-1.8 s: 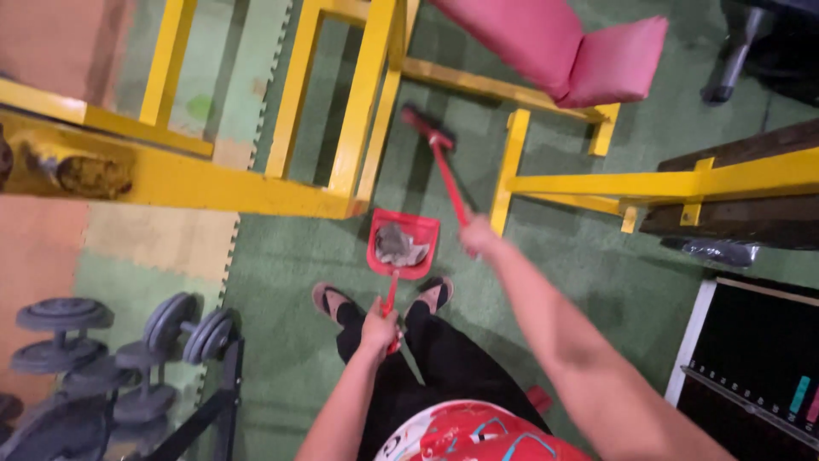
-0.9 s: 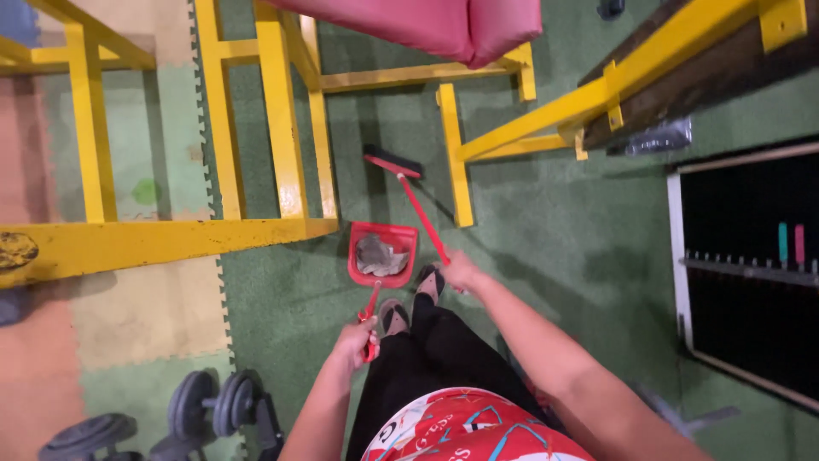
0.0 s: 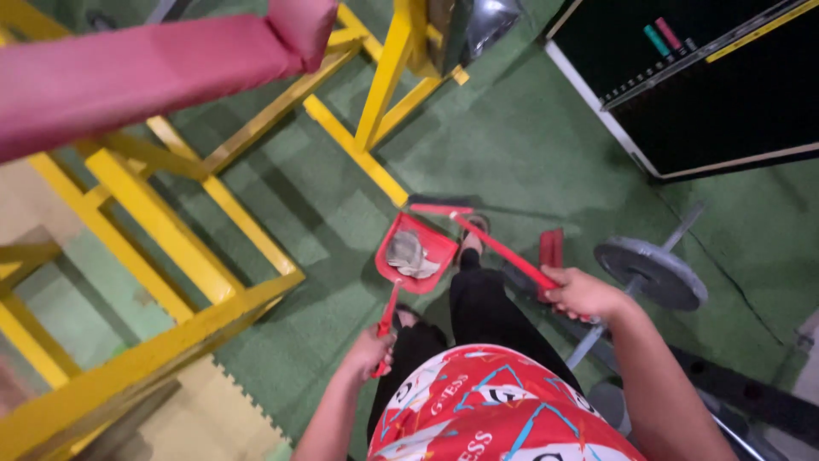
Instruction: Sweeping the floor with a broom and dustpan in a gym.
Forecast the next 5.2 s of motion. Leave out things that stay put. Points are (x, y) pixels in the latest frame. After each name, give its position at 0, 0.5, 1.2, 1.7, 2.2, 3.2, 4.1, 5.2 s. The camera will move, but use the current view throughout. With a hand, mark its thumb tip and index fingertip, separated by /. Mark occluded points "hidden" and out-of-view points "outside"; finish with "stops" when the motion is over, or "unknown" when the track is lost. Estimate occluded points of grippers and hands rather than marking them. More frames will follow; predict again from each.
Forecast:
red broom with black bristles: (484, 238) (535, 101) (508, 132) (541, 67) (522, 141) (579, 23) outside outside
red long-handled dustpan with debris: (413, 257) (465, 174) (464, 152) (470, 151) (478, 147) (519, 47) (522, 31) outside
left hand: (394, 335)/(393, 332) (458, 249)/(455, 249) (496, 192)/(496, 194) (483, 197)/(481, 200) (488, 191)/(486, 194) (516, 79)/(514, 84) (523, 65)/(514, 60) outside
right hand: (546, 295)/(536, 266) (572, 132)/(568, 126) (560, 188)/(551, 169) (557, 118)/(548, 117) (588, 184)/(570, 168) (582, 79)/(580, 73) (604, 48)/(603, 38) outside

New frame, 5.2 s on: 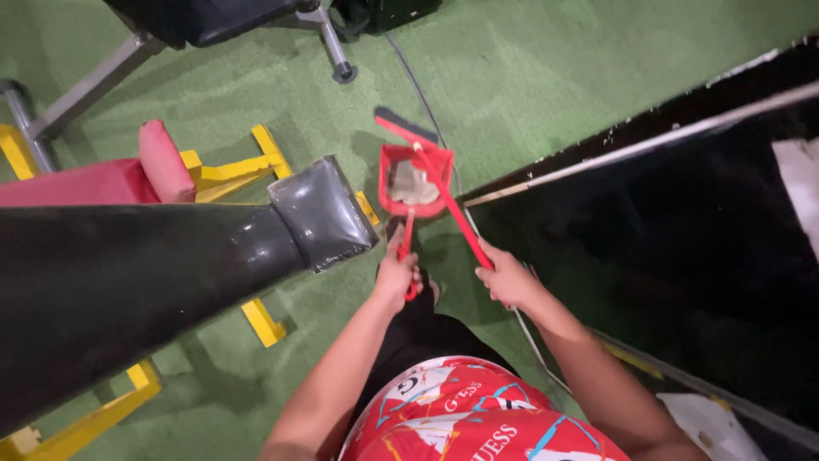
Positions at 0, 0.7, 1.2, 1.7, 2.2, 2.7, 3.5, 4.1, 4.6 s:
red broom with black bristles: (435, 177) (393, 51) (397, 45) (405, 2) (400, 44) outside outside outside outside
red long-handled dustpan with debris: (413, 187) (363, 87) (350, 65) (356, 68) (365, 64) outside outside outside outside
left hand: (415, 257)/(401, 229) (385, 137)/(382, 133) (379, 96)/(378, 103) (379, 97)/(378, 100) (378, 103)/(377, 105) (398, 39)/(397, 45) outside outside outside
right hand: (476, 271)/(477, 235) (433, 107)/(430, 89) (440, 101)/(436, 95) (465, 38)/(454, 30) (469, 64)/(452, 60) outside (571, 3)/(558, 7) (570, 20)/(569, 19) outside

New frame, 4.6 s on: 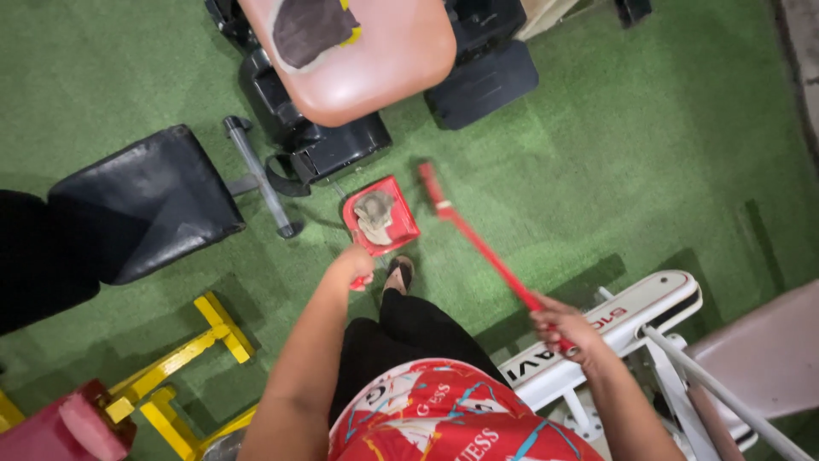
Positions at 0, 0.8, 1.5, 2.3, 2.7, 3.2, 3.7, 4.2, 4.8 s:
red broom with black bristles: (471, 236) (410, 274) (212, 318) (237, 361) (234, 348) (217, 327) (192, 347) (218, 393) (42, 427)
red long-handled dustpan with debris: (379, 220) (347, 245) (248, 353) (217, 374) (209, 380) (206, 382) (204, 382) (196, 395) (77, 425)
left hand: (368, 269)/(373, 268) (343, 318)/(344, 323) (287, 422)/(287, 413) (255, 398)/(255, 394) (256, 401)/(258, 400) (252, 401)/(255, 400) (249, 400)/(251, 400) (248, 417)/(248, 414) (155, 448)/(159, 435)
right hand: (535, 319)/(524, 296) (487, 339)/(481, 308) (306, 317)/(286, 298) (318, 378)/(299, 353) (307, 376)/(289, 357) (301, 366)/(287, 344) (285, 379)/(265, 352) (298, 423)/(285, 390) (149, 420)/(125, 393)

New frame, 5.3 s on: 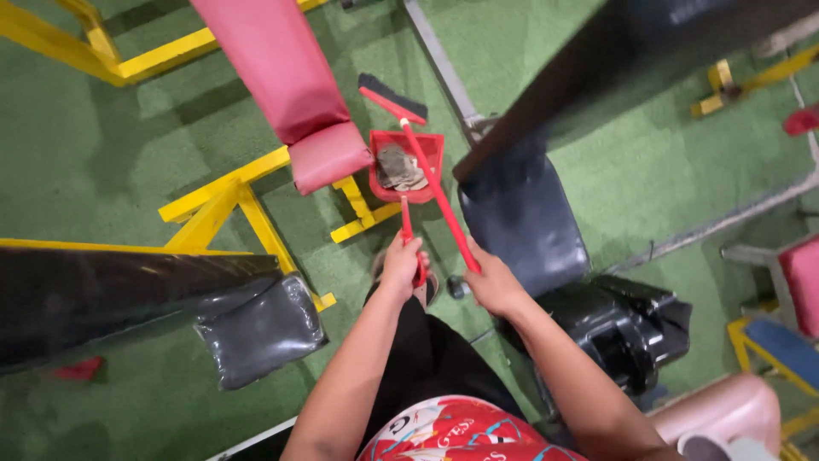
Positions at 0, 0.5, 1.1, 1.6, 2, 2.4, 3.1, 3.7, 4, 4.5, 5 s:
red broom with black bristles: (424, 166) (424, 88) (405, 128) (395, 107) (389, 72) outside outside outside outside (378, 1) outside
red long-handled dustpan with debris: (404, 173) (388, 134) (384, 119) (374, 116) (370, 100) (350, 23) outside outside outside (337, 9) outside
left hand: (419, 239)/(417, 232) (413, 170)/(411, 168) (398, 154)/(396, 156) (395, 156)/(391, 155) (397, 146)/(396, 142) (379, 84)/(378, 85) (349, 27)/(350, 31) (349, 26)/(349, 28) (352, 32)/(350, 32) (357, 38)/(353, 34) outside
right hand: (466, 274)/(464, 234) (437, 163)/(442, 141) (457, 209)/(450, 177) (430, 186)/(426, 160) (443, 163)/(438, 132) (389, 34)/(379, 18) (421, 25)/(407, 19) (416, 30)/(406, 22) (433, 13)/outside (436, 39)/(423, 28) outside

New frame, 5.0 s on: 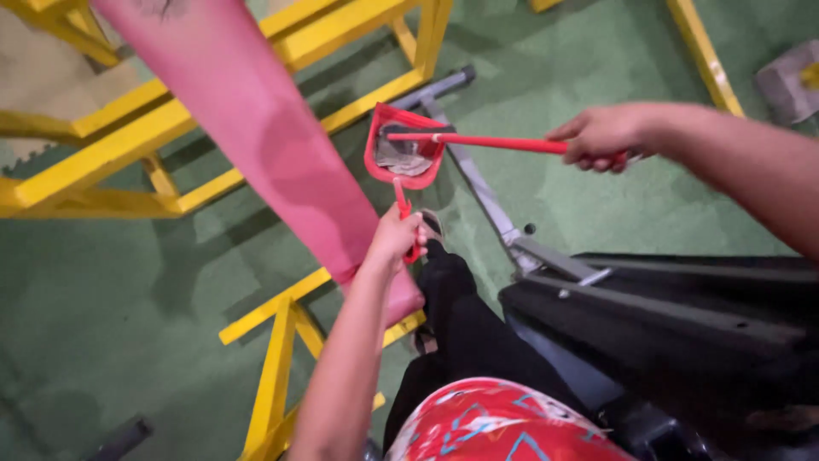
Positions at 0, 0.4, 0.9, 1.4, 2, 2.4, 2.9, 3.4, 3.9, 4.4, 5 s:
red broom with black bristles: (493, 141) (619, 53) (656, 56) (643, 73) (574, 91) (597, 85) (571, 87) (525, 50) outside (693, 34) (681, 71)
red long-handled dustpan with debris: (404, 152) (478, 62) (530, 27) (533, 37) (522, 60) (530, 59) (528, 52) (521, 49) outside (595, 17) (623, 23)
left hand: (419, 214)/(419, 207) (452, 130)/(451, 126) (498, 80)/(492, 86) (527, 80)/(524, 81) (521, 98)/(518, 100) (514, 96)/(514, 96) (500, 85)/(499, 86) (496, 69)/(498, 70) (500, 25)/(500, 26) (545, 28)/(544, 33) (585, 37)/(581, 42)
right hand: (564, 163)/(547, 141) (732, 55)/(700, 41) (741, 91)/(719, 86) (637, 113)/(637, 113) (607, 152)/(607, 142) (575, 136)/(572, 135) (556, 167)/(578, 146) (508, 99)/(523, 101) (574, 51)/(591, 58) (688, 83)/(688, 87) (648, 118)/(648, 125)

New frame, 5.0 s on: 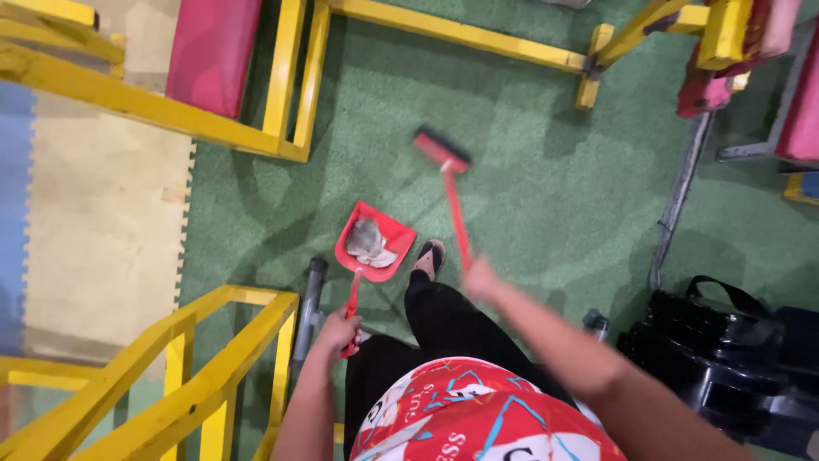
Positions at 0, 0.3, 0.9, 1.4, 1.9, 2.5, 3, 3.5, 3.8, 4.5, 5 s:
red broom with black bristles: (453, 195) (421, 251) (452, 220) (459, 195) (432, 246) (412, 209) (450, 146) (257, 236) (372, 192) (285, 215) (437, 77)
red long-handled dustpan with debris: (372, 246) (372, 244) (368, 247) (365, 250) (363, 255) (316, 217) (243, 213) (228, 201) (233, 198) (226, 192) (292, 165)
left hand: (359, 318)/(360, 306) (345, 309)/(345, 304) (355, 306)/(354, 307) (353, 302)/(353, 303) (356, 311)/(355, 305) (278, 313)/(273, 294) (204, 269)/(211, 258) (201, 248)/(202, 248) (182, 249)/(190, 244) (183, 252)/(191, 240) (241, 238)/(244, 222)
right hand: (468, 275)/(473, 272) (491, 306)/(477, 280) (476, 292)/(474, 290) (527, 256)/(515, 232) (469, 309)/(463, 285) (492, 266)/(482, 240) (466, 184)/(472, 185) (311, 298)/(316, 277) (418, 255)/(419, 242) (348, 258)/(346, 246) (462, 123)/(460, 112)

